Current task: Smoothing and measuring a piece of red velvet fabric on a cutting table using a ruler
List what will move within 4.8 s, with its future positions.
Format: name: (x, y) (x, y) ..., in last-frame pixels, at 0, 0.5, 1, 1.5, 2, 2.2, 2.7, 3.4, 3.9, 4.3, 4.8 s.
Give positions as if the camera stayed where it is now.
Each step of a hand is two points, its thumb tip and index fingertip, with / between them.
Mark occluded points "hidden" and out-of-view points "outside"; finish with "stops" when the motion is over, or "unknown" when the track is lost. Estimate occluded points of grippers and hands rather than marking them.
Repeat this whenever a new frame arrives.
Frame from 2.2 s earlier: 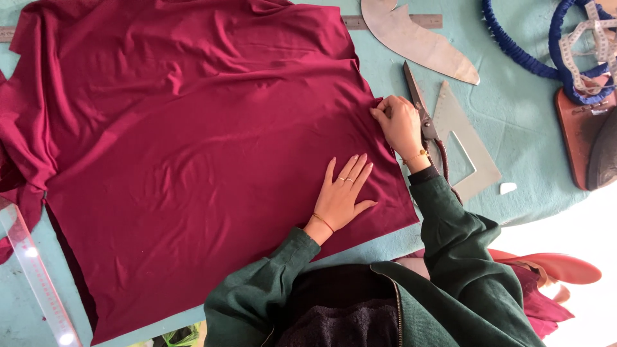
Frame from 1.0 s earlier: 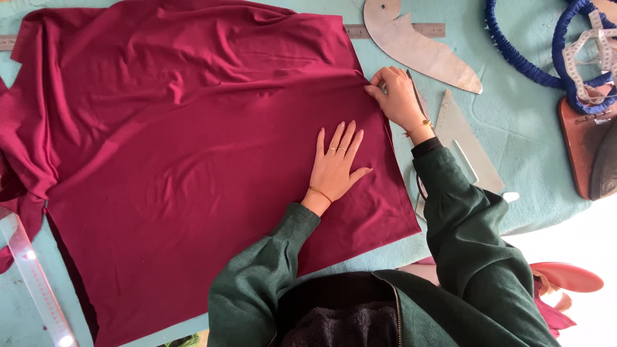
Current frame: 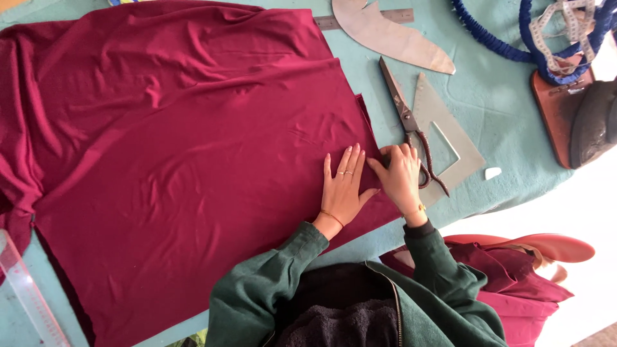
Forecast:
red velvet fabric: (183, 161) (183, 164) (194, 156) (185, 159) (189, 156) (176, 155) (189, 150) (166, 162) (172, 156) (182, 155) (189, 155)
left hand: (378, 191)/(364, 151) (382, 195)/(374, 157) (394, 214)/(388, 173) (371, 214)/(357, 177) (179, 250)/(137, 250) (101, 305)/(81, 313) (105, 305)/(99, 316) (137, 285)/(96, 276) (114, 286)/(64, 291) (113, 262)/(70, 254) (179, 205)/(154, 178)
right hand: (368, 163)/(383, 156) (381, 147)/(384, 137) (360, 105)/(367, 98) (335, 136)/(338, 112) (325, 163)/(331, 131) (300, 178)/(306, 145) (191, 264)/(181, 232) (189, 263)/(178, 232) (190, 261)/(181, 228) (195, 252)/(189, 218) (178, 209)/(170, 176)

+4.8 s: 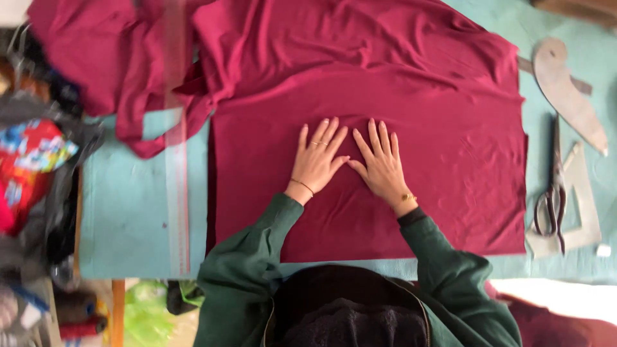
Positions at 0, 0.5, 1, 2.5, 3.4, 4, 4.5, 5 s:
red velvet fabric: (359, 120) (361, 112) (362, 120) (379, 117) (381, 123) stops
translucent triangle set square: (577, 204) (577, 204) (577, 204) (577, 204) (577, 204) (581, 206) outside (561, 221)
left hand: (347, 160)/(344, 128) (350, 155)/(349, 125) (455, 236)/(469, 206) (504, 261)/(527, 234) (540, 262)/(551, 224) (539, 303)/(557, 279) (528, 283)/(548, 262) (552, 246)/(541, 203)
right hand: (349, 163)/(356, 132) (475, 214)/(502, 199) (518, 246)/(524, 249) (534, 244)/(546, 241) (589, 247)/(607, 245) (578, 220)/(604, 215) outside (604, 242)/(596, 243)

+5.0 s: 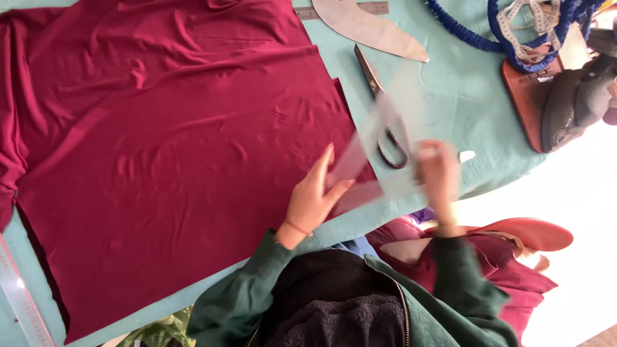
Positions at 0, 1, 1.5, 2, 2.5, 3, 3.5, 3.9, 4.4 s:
translucent triangle set square: (390, 149) (337, 168) (337, 162) (337, 158) (340, 160) (343, 162) (341, 165) (338, 164) (336, 162)
white tailor's chalk: (467, 156) (468, 156) (477, 166) (477, 162) (394, 169) (354, 119) (378, 165) (398, 204) (373, 195)
left hand: (351, 185)/(331, 147) (329, 224)/(310, 184) (335, 216)/(306, 183) (327, 210)/(293, 176) (334, 186)/(329, 161) (357, 164)/(344, 125) (358, 165)/(342, 123) (357, 164)/(341, 121) (325, 166)/(303, 154)
right hand: (427, 154)/(421, 158) (457, 157)/(474, 153) (469, 153)/(472, 161) (488, 160)/(486, 165) (400, 167)/(401, 163) (355, 120)/(355, 114) (363, 139)/(363, 140) (397, 206)/(396, 202) (374, 196)/(376, 194)

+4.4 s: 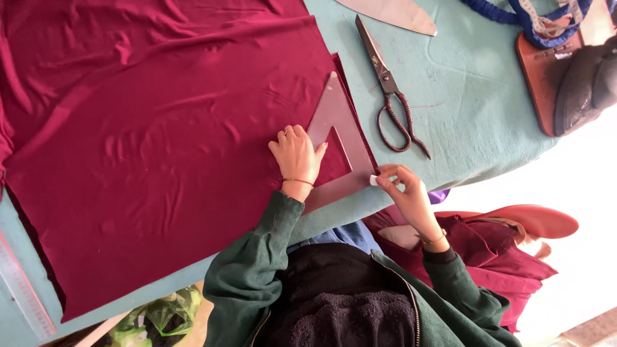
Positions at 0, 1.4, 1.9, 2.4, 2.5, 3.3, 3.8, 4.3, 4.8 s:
translucent triangle set square: (337, 145) (458, 83) stops
white tailor's chalk: (374, 180) (433, 131) (398, 169) (413, 185) (411, 185) (395, 179) (417, 176) (410, 178) (407, 181)
long clear plastic ruler: (21, 287) outside outside (196, 261) (200, 258) (184, 262) (193, 251) (237, 241) (244, 236)
left hand: (325, 149)/(302, 137) (34, 255)/(5, 277) (23, 317)/(33, 333) (180, 254)/(158, 257) (181, 253)/(157, 257) (246, 256)/(234, 231) (241, 257)/(234, 231) (248, 254)/(242, 229) (253, 255)/(246, 228)
right hand: (375, 181)/(377, 179) (438, 132)/(437, 142) (404, 172)/(403, 175) (418, 185)/(416, 187) (417, 185)/(414, 187) (397, 177)/(397, 181) (421, 178)/(418, 179) (415, 179)/(411, 180) (413, 181)/(408, 182)

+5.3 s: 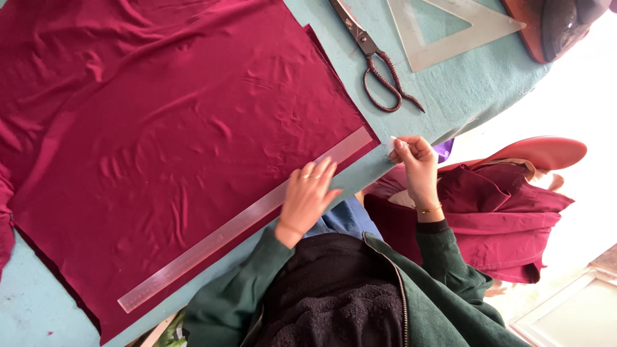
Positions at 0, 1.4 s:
white tailor's chalk: (392, 143) (364, 153)
left hand: (341, 192)/(335, 163) (347, 184)/(343, 153)
right hand: (396, 142)/(396, 140) (359, 154)/(361, 153)

